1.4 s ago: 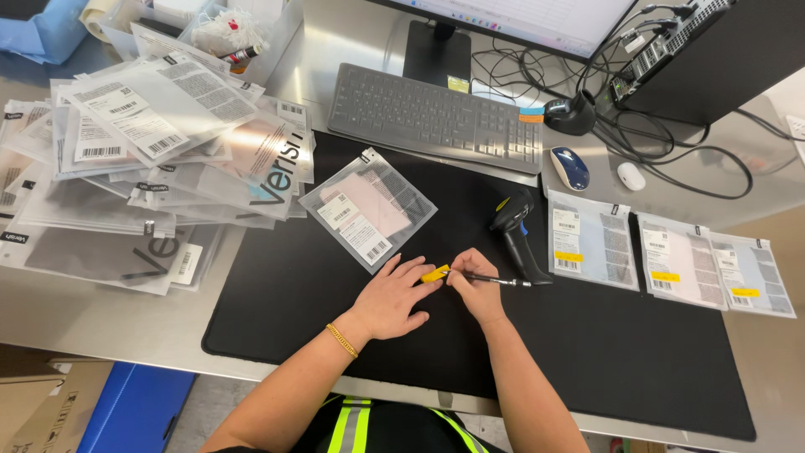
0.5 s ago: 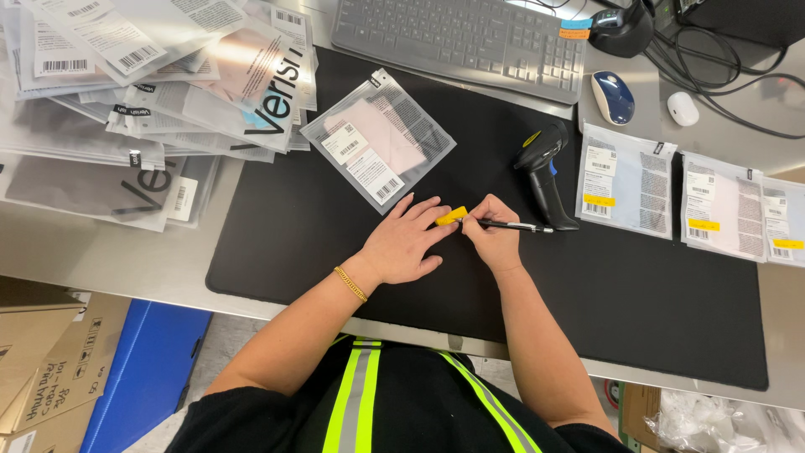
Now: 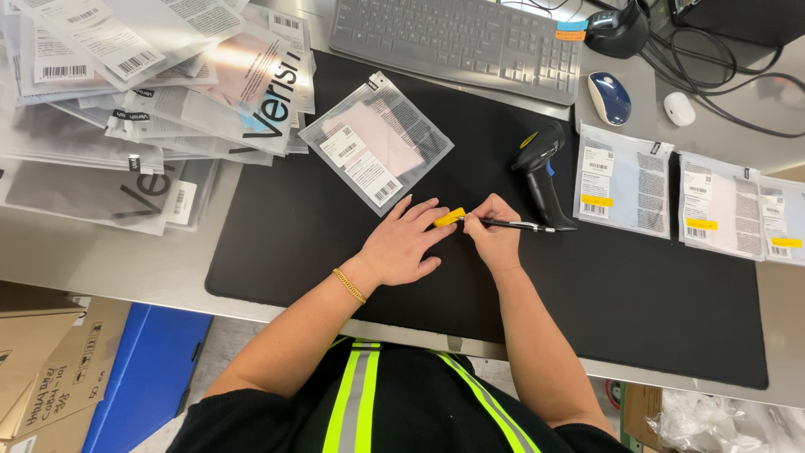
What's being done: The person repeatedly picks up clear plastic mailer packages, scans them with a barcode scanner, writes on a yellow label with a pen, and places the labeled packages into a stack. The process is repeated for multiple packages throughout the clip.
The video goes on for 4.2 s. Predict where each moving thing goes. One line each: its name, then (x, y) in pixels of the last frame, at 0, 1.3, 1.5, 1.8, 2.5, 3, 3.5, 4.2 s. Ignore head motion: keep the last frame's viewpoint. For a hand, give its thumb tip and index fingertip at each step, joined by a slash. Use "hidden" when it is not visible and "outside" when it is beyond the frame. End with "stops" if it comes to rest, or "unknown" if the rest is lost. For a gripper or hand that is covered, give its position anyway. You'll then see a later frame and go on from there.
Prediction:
black pen: (509, 224) (474, 234) (454, 190) (401, 176) (663, 302) (692, 342) (563, 226) (524, 194)
black barcode scanner: (541, 174) (541, 174) (541, 174) (541, 174) (541, 174) (541, 174) (541, 174) (533, 157)
clear mailer with pale pink item: (376, 142) (376, 142) (376, 142) (364, 136) (601, 189) (627, 298) (622, 289) (622, 289)
clear mailer with light gray item: (136, 28) (136, 28) (136, 28) (136, 28) (136, 28) (136, 28) outside (158, 19)
yellow sticky label: (449, 216) (448, 218) (402, 185) (368, 181) (544, 230) (600, 323) (599, 321) (598, 316)
left hand: (437, 264)/(452, 227) (439, 266)/(450, 228) (440, 273)/(447, 230) (412, 239)/(383, 190) (423, 232)/(408, 182) (428, 240)/(418, 190) (207, 63)/outside (209, 42)/(212, 40)
right hand: (468, 216)/(477, 221) (465, 202)/(478, 201) (423, 172)/(441, 164) (389, 162)/(404, 156) (635, 238)/(667, 255) (662, 330)/(683, 333) (547, 215)/(585, 201) (514, 195)/(539, 183)

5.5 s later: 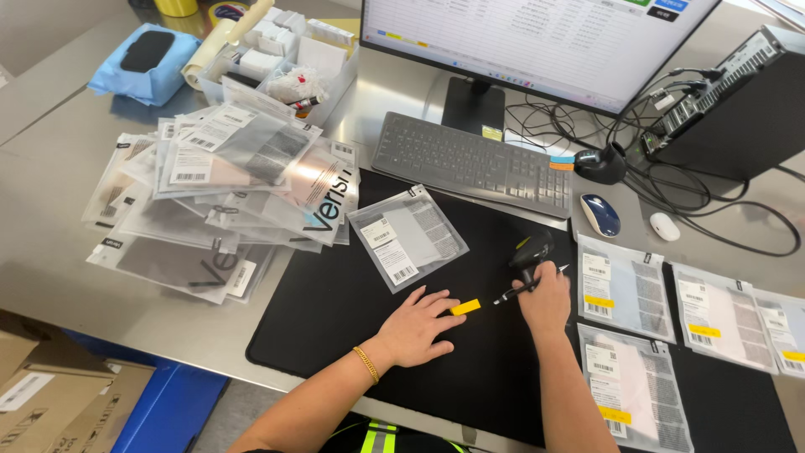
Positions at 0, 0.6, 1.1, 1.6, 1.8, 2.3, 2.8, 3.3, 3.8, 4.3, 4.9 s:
black pen: (523, 287) (510, 320) (507, 317) (507, 317) (509, 315) (511, 316) (513, 315) (511, 315) (507, 316) (511, 315) (518, 314)
right hand: (520, 277)/(542, 273) (474, 310)/(477, 307) (470, 308)/(473, 313) (472, 307)/(476, 312) (472, 307)/(477, 312) (486, 295)/(488, 297) (471, 307)/(476, 309) (470, 305)/(477, 311) (469, 307)/(477, 314) (472, 305)/(479, 310) (482, 301)/(488, 307)

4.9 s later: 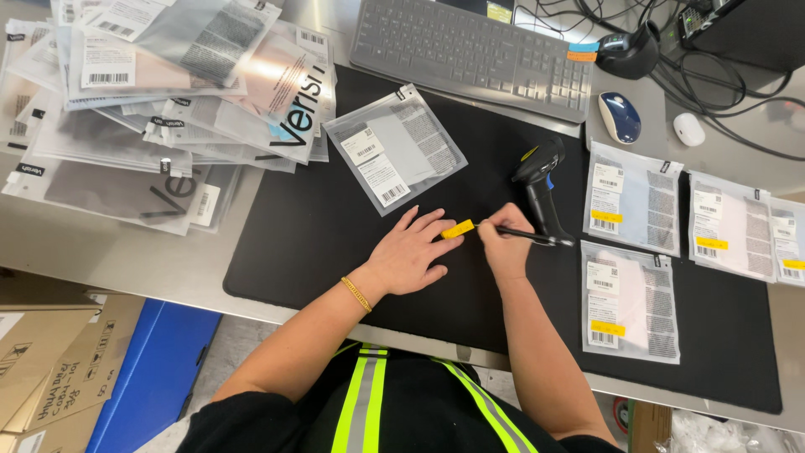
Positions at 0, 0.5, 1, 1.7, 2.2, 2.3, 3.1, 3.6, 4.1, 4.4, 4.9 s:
black pen: (522, 234) (498, 247) (415, 181) (603, 197) (682, 221) (612, 228) (525, 225) (525, 204) (461, 226) (505, 209) (498, 252)
black barcode scanner: (540, 186) (540, 186) (540, 186) (540, 186) (540, 186) (540, 186) (545, 180) (534, 174) (424, 224) (512, 179) (521, 183)
clear mailer with light gray item: (395, 148) (395, 148) (396, 142) (539, 114) (630, 198) stops
clear mailer with dark item: (182, 34) (182, 34) (182, 34) (182, 34) (182, 34) (182, 34) (315, 98) (393, 150) stops
yellow sticky label: (457, 229) (456, 226) (391, 183) (518, 164) (608, 218) stops
yellow sticky label pad: (457, 229) (456, 228) (455, 230) (452, 233) (452, 233) (452, 233) (452, 233) (452, 233) (452, 233) (452, 233) (440, 231)
left hand: (442, 273)/(460, 241) (441, 274)/(455, 241) (431, 246)/(422, 212) (424, 232)/(403, 184) (420, 229)/(401, 179) (387, 189)/(367, 137) (363, 102)/(360, 104) (387, 239)/(380, 225) (399, 282)/(405, 250) (423, 267)/(425, 239) (428, 278)/(441, 241)
right hand: (484, 221)/(490, 226) (481, 218)/(482, 222) (406, 170)/(419, 167) (608, 149)/(623, 162) (660, 211)/(700, 222) (601, 212)/(629, 224) (518, 219)/(540, 219) (512, 202)/(536, 195) (435, 218)/(449, 216) (492, 206)/(520, 197) (468, 224)/(446, 229)

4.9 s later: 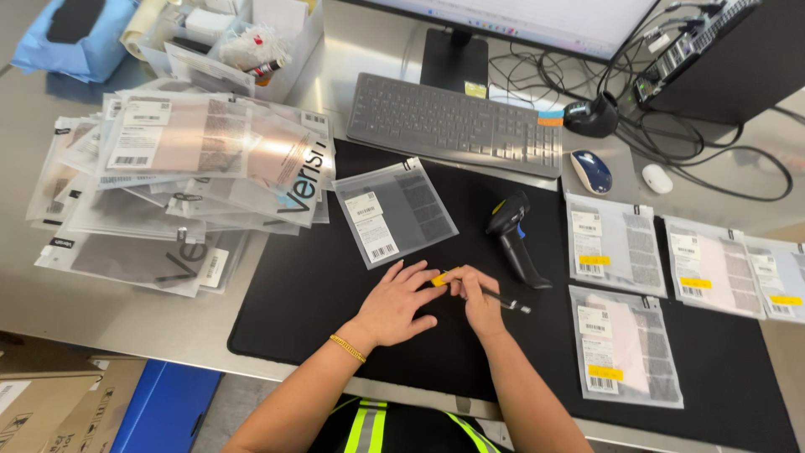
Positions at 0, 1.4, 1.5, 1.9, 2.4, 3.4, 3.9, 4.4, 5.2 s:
black pen: (497, 296) (494, 281) (494, 279) (506, 280) (498, 280) (500, 277) (503, 274) (507, 274) (475, 291)
right hand: (467, 271)/(447, 277) (456, 275)/(461, 279) (456, 275)/(461, 279) (466, 266)/(471, 272) (460, 268)/(457, 268) (460, 270)/(466, 275) (464, 268)/(470, 273) (471, 263)/(475, 268) (458, 263)/(470, 259)

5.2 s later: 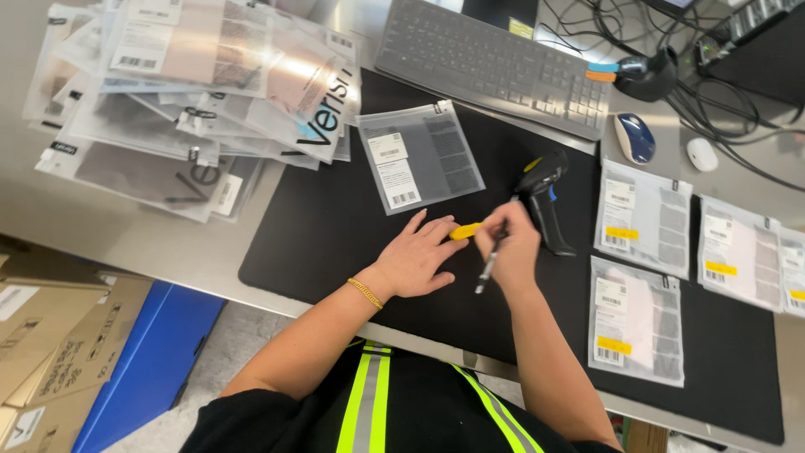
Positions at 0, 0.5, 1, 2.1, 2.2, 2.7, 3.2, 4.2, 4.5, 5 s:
black pen: (494, 252) (426, 175) (453, 161) hidden hidden hidden (527, 199) (497, 197) (483, 211) (502, 204)
black barcode scanner: (543, 201) (543, 201) (543, 201) (543, 201) (543, 201) (543, 201) (541, 166) (465, 191) (453, 200) (468, 197)
clear mailer with dark item: (420, 157) (411, 140) (409, 147) outside outside hidden hidden outside stops
clear mailer with beige item: (186, 40) (186, 40) (186, 40) (186, 40) (186, 40) outside (284, 66) (406, 127) stops
yellow sticky label: (467, 230) (397, 176) (405, 187) outside outside hidden hidden outside stops
left hand: (448, 281)/(464, 241) (421, 231)/(406, 195) (436, 238)/(424, 193) (412, 213)/(407, 174) (423, 222)/(417, 185) (201, 61)/(189, 6) (337, 115)/(335, 111) (434, 252)/(447, 218) (432, 258)/(443, 228) (434, 261)/(448, 225)
right hand: (479, 220)/(493, 218) (414, 174)/(429, 164) (451, 160)/(475, 154) outside (802, 248)/outside (647, 215)/(676, 203) (520, 200)/(548, 194) (469, 191)/(481, 192) (455, 204)/(471, 201) (471, 200)/(485, 202)

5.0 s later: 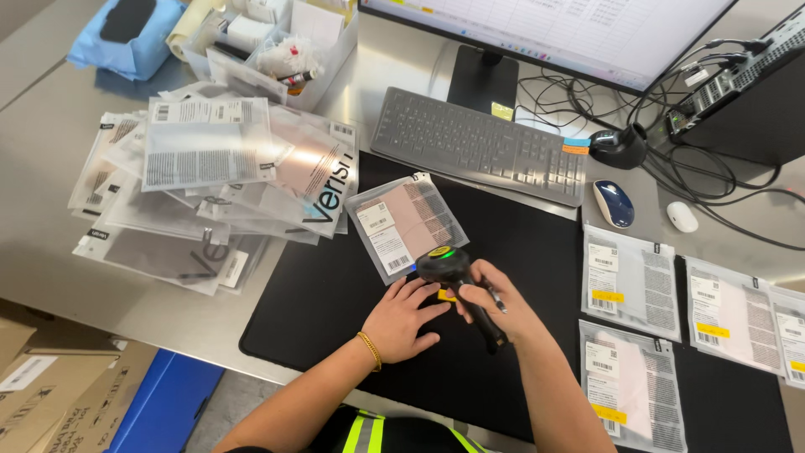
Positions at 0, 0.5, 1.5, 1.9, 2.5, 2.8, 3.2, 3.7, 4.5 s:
black pen: (492, 292) (532, 270) (506, 301) (504, 304) (507, 301) (520, 303) (510, 309) (512, 302) (511, 301)
black barcode scanner: (462, 287) (542, 238) (545, 246) stops
left hand: (436, 342)/(447, 308) (441, 340)/(451, 302) (445, 338)/(458, 298) stops
right hand: (464, 289)/(477, 290) (529, 258)/(538, 265) (467, 293)/(472, 296) (467, 294)/(472, 299) (471, 293)/(476, 297) (481, 282)/(485, 287) (473, 292)/(472, 290) (472, 294)/(477, 297) (474, 292)/(480, 297)

